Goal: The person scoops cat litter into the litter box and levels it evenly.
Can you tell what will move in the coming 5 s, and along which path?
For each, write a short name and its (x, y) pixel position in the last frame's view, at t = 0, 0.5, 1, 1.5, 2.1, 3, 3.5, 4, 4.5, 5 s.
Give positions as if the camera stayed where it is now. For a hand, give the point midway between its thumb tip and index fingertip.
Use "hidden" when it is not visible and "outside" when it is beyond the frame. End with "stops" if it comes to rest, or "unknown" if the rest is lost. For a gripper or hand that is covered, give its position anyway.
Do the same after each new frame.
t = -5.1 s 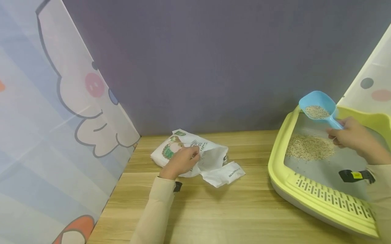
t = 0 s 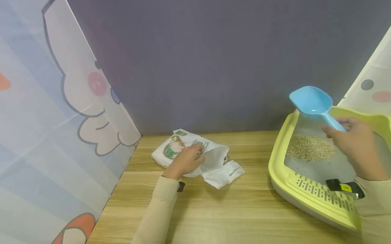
blue plastic scoop: (314, 104) (244, 120) (240, 141) (245, 141) stops
left hand: (203, 158) (208, 157) (208, 158) (208, 160) (195, 168) (192, 173) (180, 169) (185, 169) (186, 162) (180, 159)
right hand: (331, 125) (254, 138) (241, 153) (247, 152) (231, 150) (225, 148) (226, 148) (222, 149) (226, 145) (225, 143)

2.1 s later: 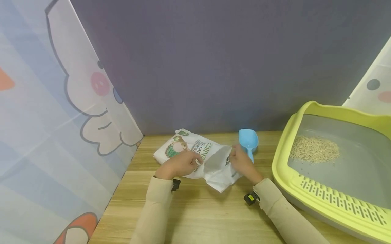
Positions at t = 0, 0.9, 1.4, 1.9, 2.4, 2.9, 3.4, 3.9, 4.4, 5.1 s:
white cat litter bag: (198, 157) (198, 155) (198, 155) (197, 154) (195, 155) (194, 153) (194, 153) (193, 153) stops
left hand: (198, 168) (195, 174) (182, 169) (187, 170) (188, 163) (182, 159) (183, 158) (176, 150) (196, 166) (192, 168)
right hand: (233, 151) (228, 148) (228, 149) (224, 150) (229, 145) (228, 143) (226, 153) (222, 150) stops

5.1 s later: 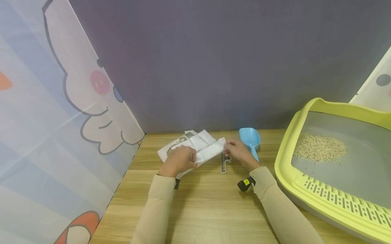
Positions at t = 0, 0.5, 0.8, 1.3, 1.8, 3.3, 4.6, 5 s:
metal bag clip: (225, 161) (225, 161) (224, 160) (228, 163) (222, 149) (211, 157) stops
left hand: (193, 167) (193, 161) (195, 158) (198, 157) (199, 157) (197, 168) (204, 172) (204, 172)
right hand: (225, 147) (229, 145) (229, 156) (230, 161) (228, 143) (216, 151) (216, 152) (215, 154)

